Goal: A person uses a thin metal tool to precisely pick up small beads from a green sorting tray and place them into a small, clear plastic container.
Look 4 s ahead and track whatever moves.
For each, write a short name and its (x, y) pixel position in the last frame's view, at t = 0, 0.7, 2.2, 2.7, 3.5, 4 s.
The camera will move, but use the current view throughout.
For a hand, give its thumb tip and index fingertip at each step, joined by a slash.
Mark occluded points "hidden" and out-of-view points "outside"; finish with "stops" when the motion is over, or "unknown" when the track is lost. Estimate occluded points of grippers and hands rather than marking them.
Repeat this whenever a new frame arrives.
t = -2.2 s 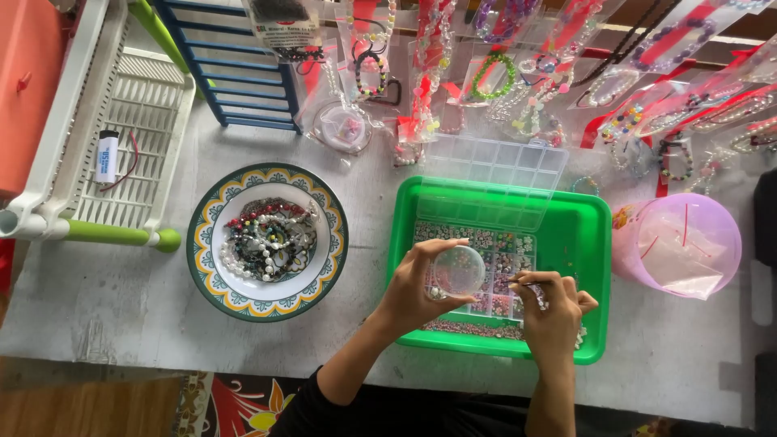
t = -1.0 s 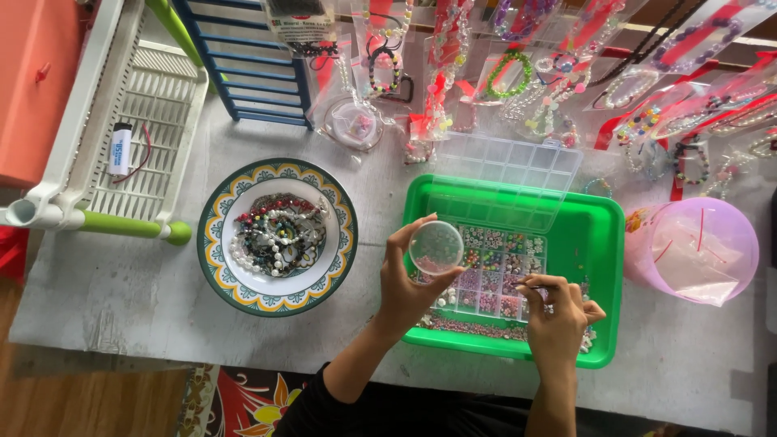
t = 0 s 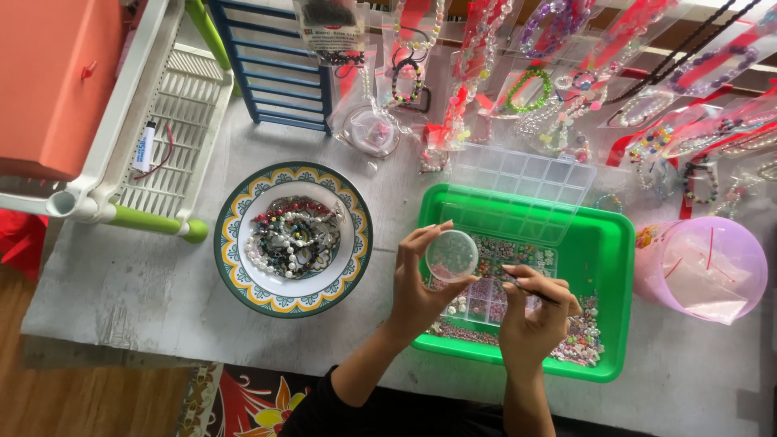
small round clear plastic container: (452, 256) (464, 267) (474, 275) stops
thin metal tweezers: (527, 290) (511, 285) (539, 312) (513, 299) (546, 299) (519, 311)
left hand: (477, 281)/(439, 232) (488, 289)/(457, 247) (493, 299)/(469, 251) (492, 298)/(472, 253) (492, 301)/(472, 253) (493, 302)/(476, 257)
right hand: (509, 282)/(525, 286) (504, 278)/(506, 281) (524, 303)/(543, 310) (506, 294)/(513, 297) (534, 299)/(541, 299) (509, 305)/(520, 306)

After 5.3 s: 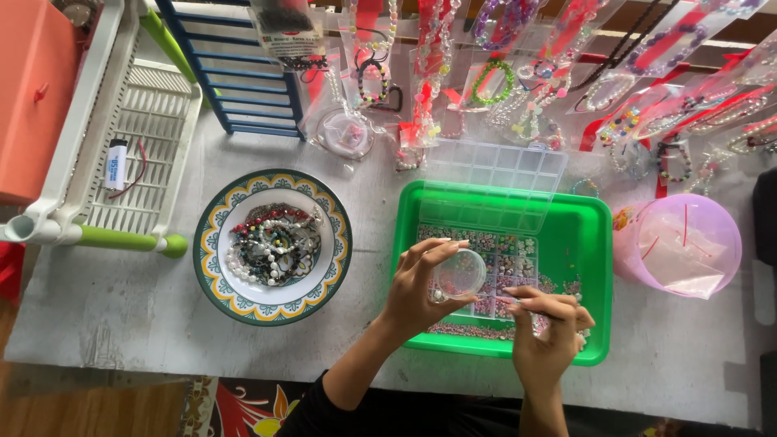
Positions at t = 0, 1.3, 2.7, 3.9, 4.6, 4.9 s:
small round clear plastic container: (460, 273) (432, 254) (429, 251) stops
thin metal tweezers: (524, 307) (494, 281) (509, 278) (482, 287) (451, 275) (476, 285)
left hand: (477, 300)/(455, 250) (458, 275)/(420, 231) (454, 275)/(413, 231) (446, 265)/(405, 229) stops
right hand: (514, 301)/(526, 305) (493, 279)/(504, 282) (503, 281)/(513, 284) (469, 281)/(479, 284) (446, 271)/(446, 274) (468, 281)/(472, 282)

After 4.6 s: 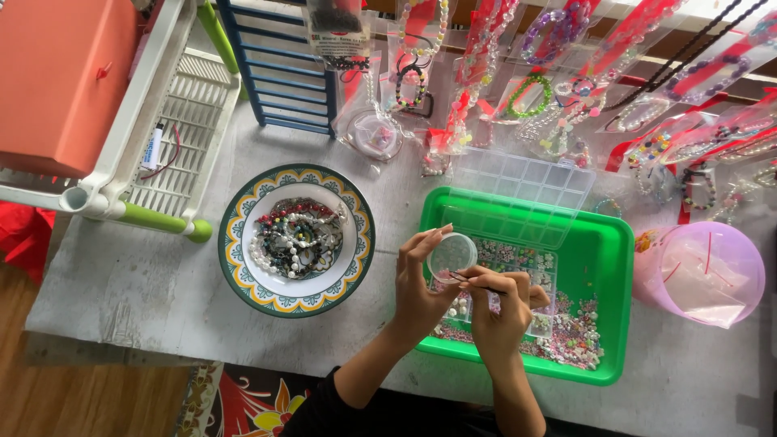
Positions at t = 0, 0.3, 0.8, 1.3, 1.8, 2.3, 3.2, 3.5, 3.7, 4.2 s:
small round clear plastic container: (452, 257) (449, 256) (452, 257) (449, 256) (447, 255) (427, 245) (431, 247) (432, 248) (431, 248) (437, 255)
thin metal tweezers: (476, 283) (500, 295) (486, 289) (475, 282) (481, 288) (489, 289) (480, 283) (476, 283) (477, 283) (495, 284)
left hand: (472, 275)/(440, 238) (472, 273)/(437, 235) (471, 274)/(440, 236) (470, 275)/(437, 237) (467, 271)/(434, 237) (454, 265)/(408, 228) (458, 268)/(414, 230) (458, 268)/(414, 230) (458, 268)/(414, 230) (464, 276)/(419, 238)
right hand: (471, 278)/(471, 281) (492, 290)/(497, 292) (477, 285)/(484, 287) (472, 276)/(472, 281) (480, 281)/(482, 290) (482, 292)/(484, 288) (472, 283)/(472, 279) (469, 282)/(466, 284) (469, 281)/(467, 283) (483, 283)/(493, 281)

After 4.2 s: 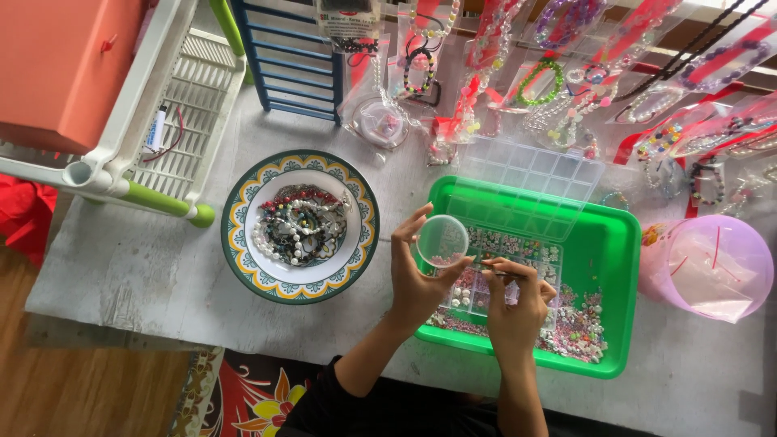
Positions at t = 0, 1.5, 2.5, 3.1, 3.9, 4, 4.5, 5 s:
small round clear plastic container: (442, 240) (457, 321) (472, 288) stops
thin metal tweezers: (499, 272) (487, 333) (535, 284) (489, 300) (543, 303) (537, 312) (488, 309) (536, 296)
left hand: (469, 262)/(424, 222) (481, 360)/(456, 291) (497, 317)/(464, 262) (495, 317)/(467, 266) (497, 319)/(465, 265) (497, 318)/(466, 265) (493, 314)/(467, 267) (494, 318)/(461, 262)
right hand: (487, 271)/(497, 269) (484, 330)/(495, 332) (523, 283)/(534, 279) (484, 296)/(490, 299) (533, 295)/(539, 299) (525, 305)/(532, 310) (482, 305)/(485, 307) (533, 289)/(534, 295)

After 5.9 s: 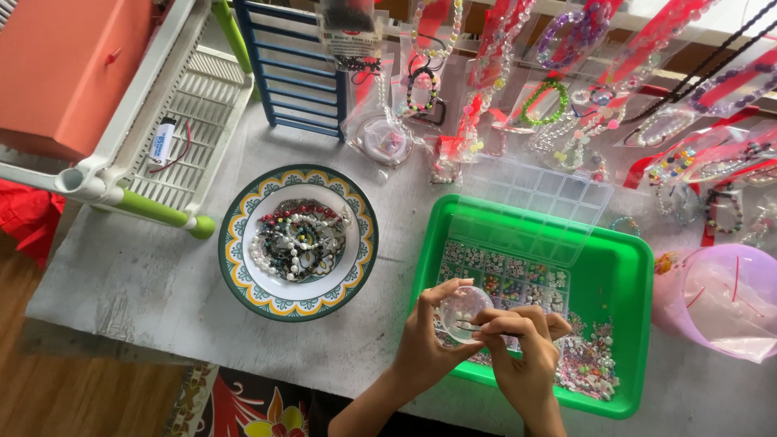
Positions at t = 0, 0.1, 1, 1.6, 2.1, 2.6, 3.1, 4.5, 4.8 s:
small round clear plastic container: (466, 313) (465, 312) (472, 313) (488, 310) (492, 313) (488, 312) (489, 315) (483, 307) (479, 309)
thin metal tweezers: (488, 329) (487, 328) (609, 307) (604, 311) (544, 318) (509, 332) (585, 313) (541, 321) (492, 307)
left hand: (487, 340)/(458, 288) (487, 340)/(458, 288) (496, 347)/(464, 283) (511, 343)/(480, 280) (515, 346)/(486, 284) (511, 342)/(485, 286) (509, 350)/(484, 286) (506, 340)/(474, 280) (503, 332)/(477, 282)
right hand: (482, 326)/(486, 327) (482, 324)/(484, 326) (611, 308)/(619, 308) (590, 309)/(607, 310) (546, 324)/(555, 319) (514, 331)/(507, 335) (584, 314)/(591, 315) (541, 322)/(542, 321) (496, 310)/(493, 308)

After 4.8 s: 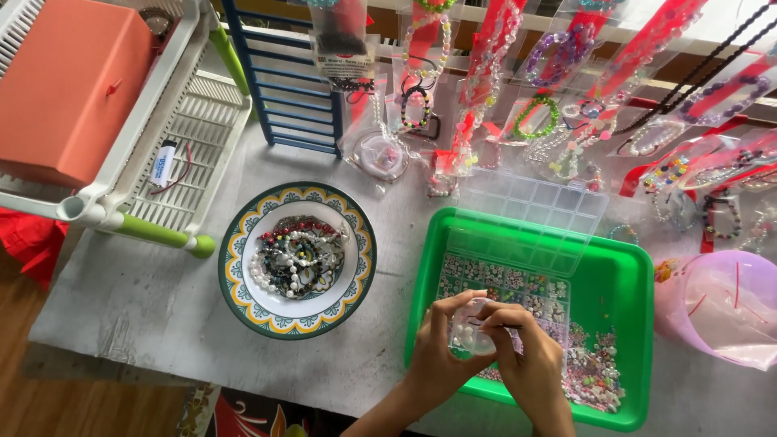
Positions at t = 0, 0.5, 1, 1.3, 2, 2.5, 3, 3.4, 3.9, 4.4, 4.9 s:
small round clear plastic container: (476, 325) (436, 305) (446, 311) (447, 310) (470, 325) (469, 329) (469, 326) (467, 329) (460, 320) stops
thin metal tweezers: (489, 322) (487, 312) (497, 317) (447, 327) (559, 355) (497, 314) (505, 317) (490, 309) (524, 345) (497, 320) (533, 336)
left hand: (501, 348)/(474, 298) (466, 325)/(417, 281) (474, 336)/(427, 286) (465, 331)/(432, 290) (494, 357)/(461, 298) (494, 361)/(458, 302) (492, 360)/(457, 301) (492, 361)/(457, 302) (486, 348)/(448, 292) stops
right hand: (494, 325)/(491, 323) (484, 316)/(485, 310) (490, 317)/(492, 316) (445, 331)/(445, 329) (558, 355)/(565, 354) (489, 313)/(495, 311) (501, 313)/(505, 318) (484, 305)/(487, 309) (517, 344)/(523, 345) (487, 318)/(498, 320) (527, 330)/(537, 339)

